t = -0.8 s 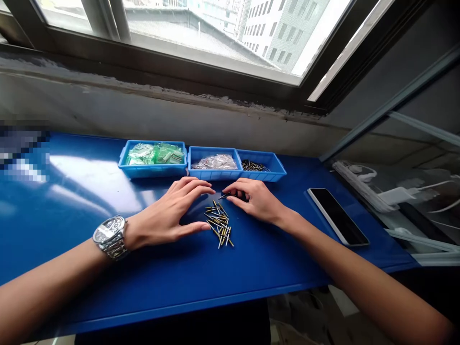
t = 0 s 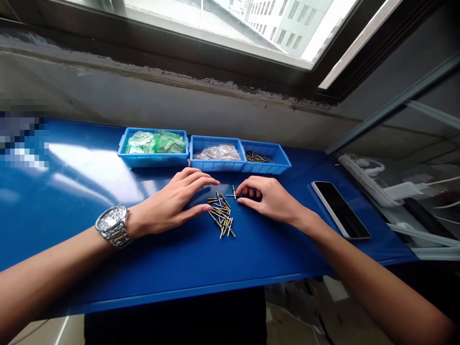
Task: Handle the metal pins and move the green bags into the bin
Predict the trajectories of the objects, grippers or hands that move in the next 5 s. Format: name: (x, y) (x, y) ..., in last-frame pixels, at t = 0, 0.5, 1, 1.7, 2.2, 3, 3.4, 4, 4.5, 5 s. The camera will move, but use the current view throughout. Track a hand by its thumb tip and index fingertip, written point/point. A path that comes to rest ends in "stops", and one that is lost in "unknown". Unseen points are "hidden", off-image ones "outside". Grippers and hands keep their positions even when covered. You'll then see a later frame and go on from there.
metal pin: (230, 196) (215, 188) (207, 185) (209, 188) (206, 186) (206, 189) (208, 190) (250, 154) hidden hidden
left hand: (213, 207)/(222, 186) (213, 193)/(215, 182) (205, 184)/(205, 187) (207, 191)/(208, 192) (204, 186)/(205, 186) (203, 189)/(206, 189) (208, 194)/(209, 196) (203, 180)/(205, 180) (204, 188)/(209, 193) (205, 187)/(209, 190)
right hand: (239, 200)/(237, 196) (225, 190)/(224, 189) (210, 190)/(210, 187) (210, 191)/(211, 187) (209, 193)/(209, 189) (206, 197)/(206, 192) (210, 195)/(209, 189) (245, 157)/(245, 155) (239, 191)/(238, 186) (232, 191)/(233, 190)

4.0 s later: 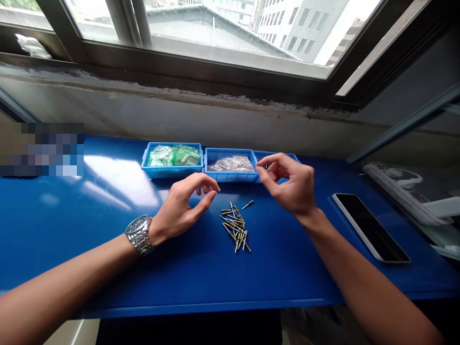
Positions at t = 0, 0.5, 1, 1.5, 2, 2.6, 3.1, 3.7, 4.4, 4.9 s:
metal pin: (248, 205) (248, 205) (242, 201) (223, 203) (221, 206) (221, 199) (226, 200) (223, 204) (264, 163) hidden
left hand: (217, 193)/(219, 193) (218, 201)/(222, 205) (218, 200)/(223, 202) (220, 202)/(219, 203) (222, 209)/(223, 210) (219, 200)/(220, 199) (221, 201)/(221, 202) (222, 207)/(223, 209) (217, 194)/(221, 192) (219, 199)/(224, 198)
right hand: (258, 170)/(258, 168) (252, 204)/(251, 198) (245, 203)/(246, 202) (229, 207)/(229, 205) (226, 210)/(224, 205) (226, 206)/(225, 201) (227, 204)/(227, 199) (226, 209)/(224, 203) (265, 166)/(266, 164) (242, 216)/(248, 218)

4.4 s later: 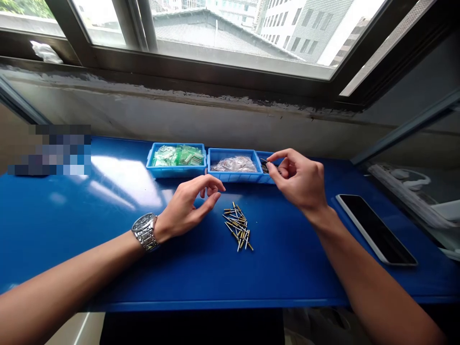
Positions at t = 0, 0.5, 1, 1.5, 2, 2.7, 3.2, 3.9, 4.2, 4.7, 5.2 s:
metal pin: hidden (239, 210) (241, 211) (230, 206) (229, 201) (225, 204) (226, 207) (229, 200) (228, 204) (259, 165) hidden
left hand: (220, 193)/(224, 192) (222, 198)/(227, 198) (221, 198)/(227, 199) (226, 206)/(227, 202) (223, 203)/(223, 203) (221, 203)/(225, 203) (225, 209)/(227, 209) (225, 202)/(225, 201) (225, 205)/(226, 205) (222, 196)/(226, 192) (220, 198)/(227, 196)
right hand: (268, 166)/(269, 164) (245, 216)/(251, 217) (248, 212)/(250, 214) (236, 209)/(235, 207) (231, 204)/(233, 204) (229, 210)/(228, 208) (230, 210)/(229, 210) (233, 203)/(232, 202) (233, 206)/(232, 205) (261, 174)/(260, 174) (245, 213)/(244, 208)

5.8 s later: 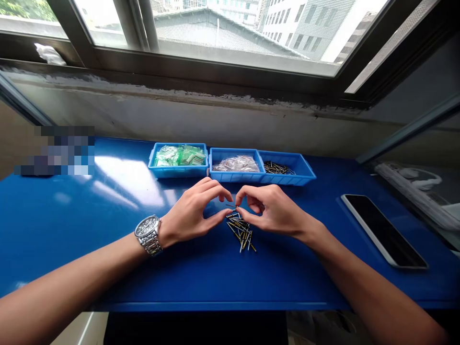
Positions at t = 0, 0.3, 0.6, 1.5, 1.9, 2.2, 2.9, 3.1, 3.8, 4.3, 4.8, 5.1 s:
metal pin: (236, 208) (234, 208) (234, 207) (234, 206) (232, 204) (232, 202) (238, 203) (270, 166) hidden hidden hidden hidden
left hand: (231, 210)/(231, 203) (230, 209)/(228, 207) (230, 208)/(227, 208) (228, 207)/(229, 209) (228, 204)/(228, 206) (228, 205)/(228, 206) (227, 202)/(231, 198) (224, 198)/(229, 194) (223, 202)/(230, 199) (222, 200)/(229, 200) (228, 205)/(229, 204) (227, 205)/(227, 204)
right hand: (240, 211)/(239, 208) (239, 211)/(237, 208) (239, 211)/(237, 207) (236, 211)/(235, 207) (236, 211)/(235, 206) (237, 210)/(235, 205) (241, 204)/(240, 200) (272, 169)/(272, 168) (240, 214)/(247, 217) (244, 212)/(245, 216) (238, 209)/(240, 209) (238, 207)/(238, 207)

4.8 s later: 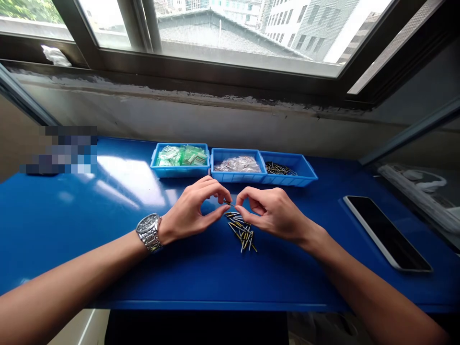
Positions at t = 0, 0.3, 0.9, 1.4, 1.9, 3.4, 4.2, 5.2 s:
metal pin: (234, 206) (233, 205) (233, 202) (233, 203) (230, 203) (275, 167) hidden hidden
metal pin: hidden hidden hidden hidden hidden (232, 213) (231, 211) (232, 203)
right hand: (239, 209)/(241, 209) (239, 207)/(239, 207) (237, 205)/(239, 205) (238, 206)/(237, 204) (236, 208)/(235, 207) (278, 167)/(280, 167) (243, 216)/(245, 218) (236, 205)/(236, 204)

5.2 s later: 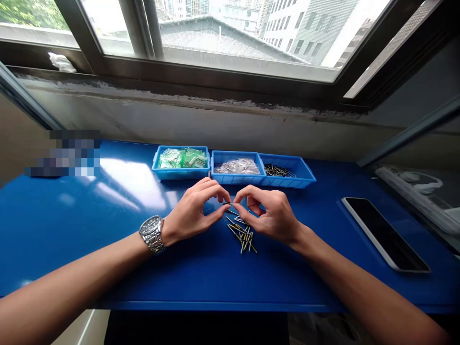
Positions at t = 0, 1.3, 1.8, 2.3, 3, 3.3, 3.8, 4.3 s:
metal pin: hidden hidden hidden hidden (242, 215) (242, 215) (241, 210) (234, 204)
left hand: (228, 204)/(229, 204) (230, 207)/(231, 206) (228, 201)/(230, 200) (229, 207)/(231, 207) (223, 196)/(230, 193) (223, 198)/(231, 197) (226, 202)/(232, 202) (228, 206)/(229, 206)
right hand: (236, 207)/(236, 206) (236, 209)/(236, 207) (231, 207)/(231, 205) (236, 208)/(236, 206) (278, 168)/(279, 166) (248, 216)/(245, 211) (246, 212)/(244, 211) (239, 209)/(238, 206)

